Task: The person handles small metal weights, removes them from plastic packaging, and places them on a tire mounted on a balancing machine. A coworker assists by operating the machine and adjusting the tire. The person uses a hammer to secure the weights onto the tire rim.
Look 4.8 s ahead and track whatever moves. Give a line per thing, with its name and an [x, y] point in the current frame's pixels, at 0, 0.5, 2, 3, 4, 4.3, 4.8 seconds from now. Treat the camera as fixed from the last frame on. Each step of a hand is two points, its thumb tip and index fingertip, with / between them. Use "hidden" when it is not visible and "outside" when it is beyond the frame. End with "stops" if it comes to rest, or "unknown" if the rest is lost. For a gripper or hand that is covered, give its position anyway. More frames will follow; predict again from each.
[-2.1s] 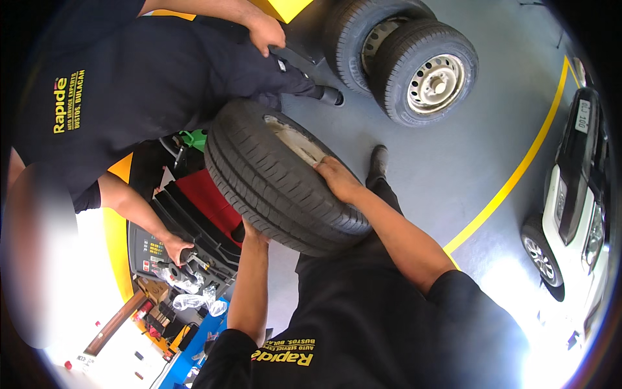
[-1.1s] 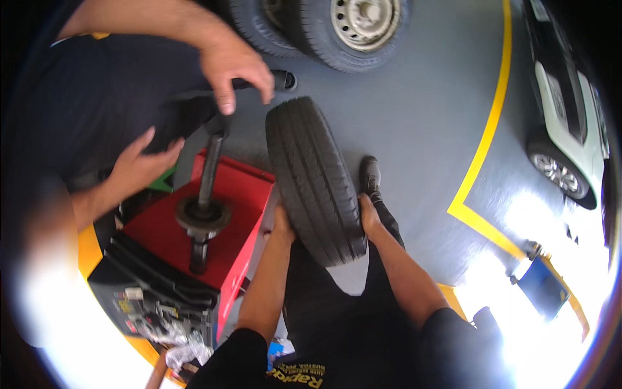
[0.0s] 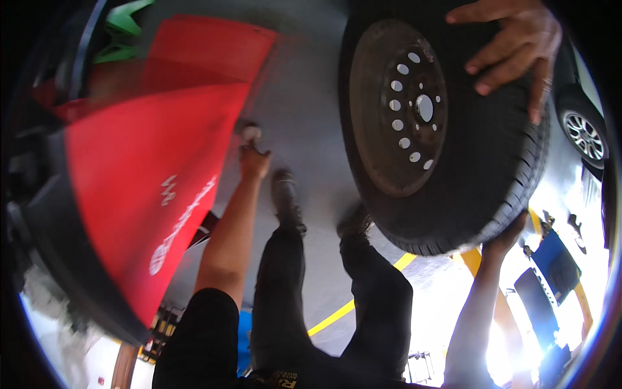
black tire on steel rim: [440, 122] [449, 148] [415, 131] [482, 178] stops
round metal hub cap: [252, 132] [248, 128] [473, 74] hidden hidden hidden hidden
left hand: [271, 152]/[251, 135] [253, 138]/[246, 121] [522, 131]/[437, 46] [267, 0]/[278, 27] unknown
right hand: [527, 216]/[519, 193] [512, 259]/[506, 230] [489, 240]/[492, 232] [425, 165]/[414, 170] unknown

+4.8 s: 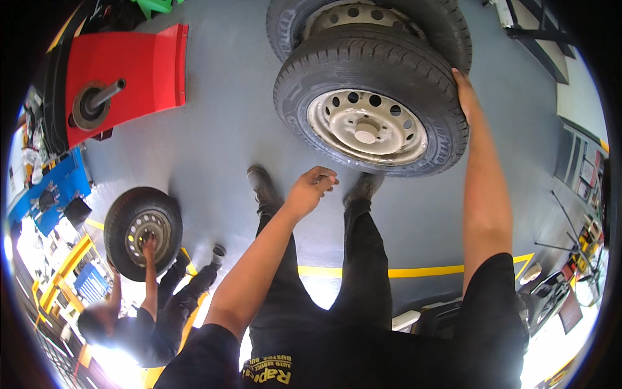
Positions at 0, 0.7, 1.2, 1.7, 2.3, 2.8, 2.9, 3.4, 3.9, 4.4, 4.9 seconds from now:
black tire on steel rim with white sticker: [369, 105] [345, 170] [317, 190] [290, 181] [268, 177] [253, 179] [252, 179] [256, 173] stops
left hand: [334, 177]/[334, 176] [333, 247]/[330, 230] [295, 254]/[308, 239] [243, 232]/[262, 229] [225, 226]/[220, 233] [193, 218]/[193, 222] [191, 216]/[192, 221] [191, 204]/[190, 214] stops
right hand: [453, 66]/[456, 70] [315, 207]/[341, 164] [344, 232]/[339, 197] [288, 202]/[308, 170] [239, 195]/[258, 166] [216, 190]/[227, 170] [214, 187]/[225, 168] [218, 167]/[230, 152] [220, 169]/[234, 152] [219, 168]/[231, 151] [215, 164]/[230, 148]

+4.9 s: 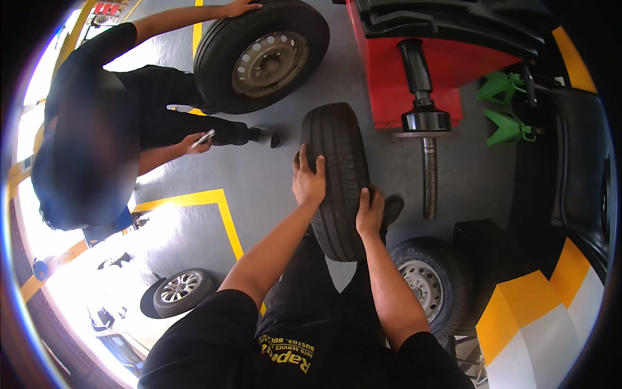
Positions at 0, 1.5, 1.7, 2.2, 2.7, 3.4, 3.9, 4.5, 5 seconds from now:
black tire on steel rim with white sticker: [336, 182] [337, 198] [337, 198] [333, 207] [328, 205] [331, 209] [329, 209] [337, 214] [333, 216]
round metal hub cap: hidden hidden hidden [316, 188] [315, 189] [316, 192] hidden hidden [270, 246]
left hand: [321, 156]/[302, 144] [367, 183]/[368, 175] [372, 169]/[369, 162] [345, 168]/[350, 162] [341, 175]/[351, 171] [348, 174]/[350, 172] [330, 186]/[332, 181] [332, 162]/[331, 151] [267, 230]/[277, 224]
right hand: [364, 189]/[370, 185] [312, 230]/[340, 211] [314, 224]/[342, 211] [301, 250]/[334, 223] [297, 252]/[329, 225] [297, 253]/[328, 226] [298, 253]/[327, 228] [303, 252]/[332, 228] [336, 255]/[362, 231]

